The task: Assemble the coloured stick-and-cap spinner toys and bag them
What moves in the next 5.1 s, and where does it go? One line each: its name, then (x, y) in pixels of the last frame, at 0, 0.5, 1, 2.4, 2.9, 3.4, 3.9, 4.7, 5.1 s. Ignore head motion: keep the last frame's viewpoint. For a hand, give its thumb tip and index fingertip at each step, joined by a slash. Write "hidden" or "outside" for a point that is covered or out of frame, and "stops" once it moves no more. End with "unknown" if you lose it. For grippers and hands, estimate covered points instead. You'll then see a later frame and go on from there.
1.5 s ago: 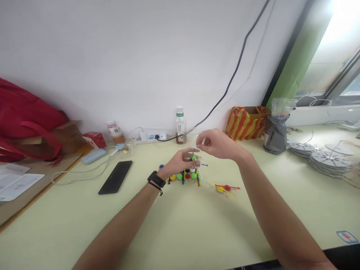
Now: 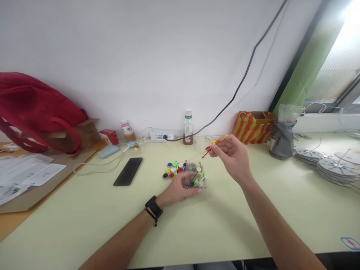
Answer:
red and yellow spinner pair: (212, 146) (204, 158) (189, 167) (191, 179) (189, 180) hidden hidden hidden hidden
left hand: (201, 192)/(200, 175) (201, 187)/(199, 174) (201, 183)/(199, 176) (201, 186)/(199, 175) (200, 184)/(198, 177) (201, 182)/(203, 172) (196, 176)/(204, 172) (187, 168)/(195, 161) (192, 170)/(193, 167)
right hand: (213, 146)/(219, 146) (204, 159)/(206, 160) (193, 159)/(195, 168) (206, 179)/(205, 177) (192, 166)/(202, 176) (193, 173)/(199, 179) (195, 177)/(196, 183) (209, 157)/(209, 152) (201, 174)/(200, 168)

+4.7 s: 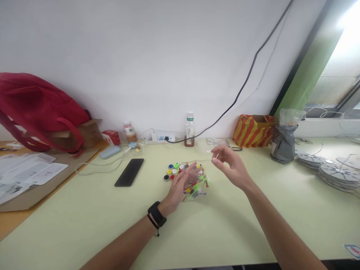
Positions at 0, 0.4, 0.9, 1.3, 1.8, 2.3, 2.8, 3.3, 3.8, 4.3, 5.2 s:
clear zip bag of spinner toys: (196, 185) (196, 189) (195, 193) (195, 193) (194, 189) (193, 190) (194, 191) (194, 194) (194, 190) (194, 187) (195, 185)
left hand: (189, 170)/(196, 163) (193, 172)/(195, 170) (193, 172)/(193, 171) (192, 174)/(193, 173) (185, 170)/(189, 170) (190, 173)/(189, 167) (190, 173)/(189, 172) (193, 175)/(192, 175) (189, 175)/(189, 173) stops
right hand: (211, 160)/(211, 155) (203, 176)/(202, 171) (204, 187)/(199, 178) (201, 183)/(198, 175) (206, 172)/(202, 173) (202, 175)/(200, 174) (203, 173)/(201, 174) (199, 177)/(197, 177) (202, 175)/(198, 172) (205, 172)/(200, 173) (205, 172)/(201, 171)

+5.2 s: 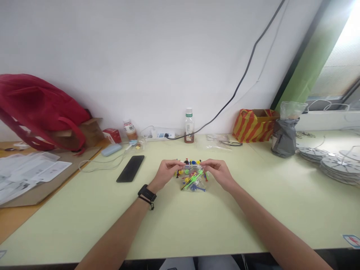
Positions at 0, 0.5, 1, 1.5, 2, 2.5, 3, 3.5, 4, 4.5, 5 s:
clear zip bag of spinner toys: (193, 179) (193, 179) (192, 178) (194, 184) (195, 192) (206, 206) (254, 154) (248, 151) stops
left hand: (183, 166)/(185, 166) (186, 168)/(186, 167) (186, 168)/(186, 168) (192, 176)/(194, 173) (193, 179)/(193, 181) (198, 190)/(188, 193) (197, 177)/(190, 183) (192, 174)/(192, 174) (195, 176)/(198, 172) (194, 176)/(198, 174) (196, 174)/(198, 171)
right hand: (203, 167)/(199, 166) (201, 166)/(199, 166) (204, 168)/(200, 168) (198, 173)/(196, 174) (199, 178)/(202, 184) (211, 191)/(213, 197) (253, 149)/(253, 151) (241, 160)/(242, 158) (209, 168)/(206, 167) (209, 171)/(205, 171) (207, 172)/(204, 172)

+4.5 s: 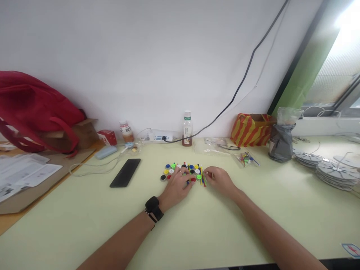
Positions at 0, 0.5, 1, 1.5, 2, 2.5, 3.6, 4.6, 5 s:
red spinner cap: (193, 179) (195, 177) (193, 176) (189, 172) (189, 173) (193, 174) (194, 178) (199, 181) (195, 178)
red spinner stick: (204, 181) (204, 180) (206, 174) (209, 164) (214, 160) (200, 174) (193, 180) (201, 188) (196, 180)
left hand: (193, 181)/(197, 179) (195, 180)/(197, 176) (193, 178)/(196, 173) (192, 176)/(192, 171) (193, 178)/(192, 171) (197, 183)/(196, 173) (196, 183)/(197, 177) (199, 184)/(198, 179) (195, 179)/(194, 175)
right hand: (207, 176)/(204, 176) (206, 177)/(203, 177) (207, 172)/(206, 175) (211, 163)/(211, 165) (215, 161)/(212, 160) (205, 173)/(203, 174) (203, 175)/(201, 174) (204, 173)/(202, 164) (204, 175)/(210, 194)

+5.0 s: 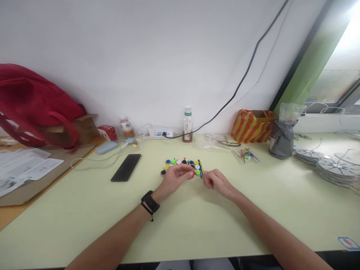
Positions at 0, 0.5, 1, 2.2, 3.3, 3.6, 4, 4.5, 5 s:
red spinner cap: (194, 173) (195, 174) (195, 174) (195, 173) (195, 172) (196, 172) (209, 160) (221, 165) hidden
red spinner stick: (195, 175) hidden hidden (197, 179) hidden hidden (207, 158) (219, 164) (224, 164)
left hand: (194, 174)/(193, 171) (196, 177)/(195, 172) (196, 177)/(194, 173) (195, 175)/(193, 171) (194, 176)/(192, 171) (195, 176)/(193, 172) (191, 169)/(191, 169) (194, 177)/(198, 172) (196, 182)/(202, 177)
right hand: (203, 170)/(209, 188) (198, 174)/(197, 173) (205, 169)/(199, 174) (202, 170)/(205, 175) (199, 173)/(201, 172) (197, 175)/(196, 175) (210, 162)/(209, 163) (223, 167)/(223, 170) (208, 170)/(205, 171)

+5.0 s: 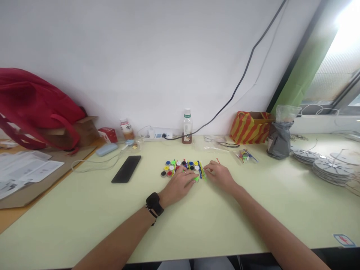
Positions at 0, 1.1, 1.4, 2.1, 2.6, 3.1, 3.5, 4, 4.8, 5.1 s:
green spinner cap: (197, 178) (191, 174) (190, 172) (191, 171) (194, 175) (194, 176) (194, 176) (197, 175) (196, 173) (193, 171)
green spinner stick: (204, 173) (224, 153) (217, 153) (209, 163) (190, 174) (194, 177) (197, 177) (199, 183) (197, 175) (194, 173)
left hand: (196, 182)/(202, 178) (194, 176)/(194, 174) (194, 176)/(192, 171) (195, 178)/(193, 169) (198, 180)/(197, 174) (197, 181)/(195, 176) (198, 183)/(195, 178) (197, 178)/(196, 174) (194, 175)/(193, 171) (193, 173)/(192, 168)
right hand: (207, 171)/(204, 172) (224, 152)/(223, 153) (219, 154)/(217, 154) (211, 161)/(211, 162) (198, 177)/(201, 175) (200, 175)/(200, 172) (200, 174)/(199, 171) (206, 168)/(203, 165) (199, 175)/(199, 174) (201, 171)/(199, 162)

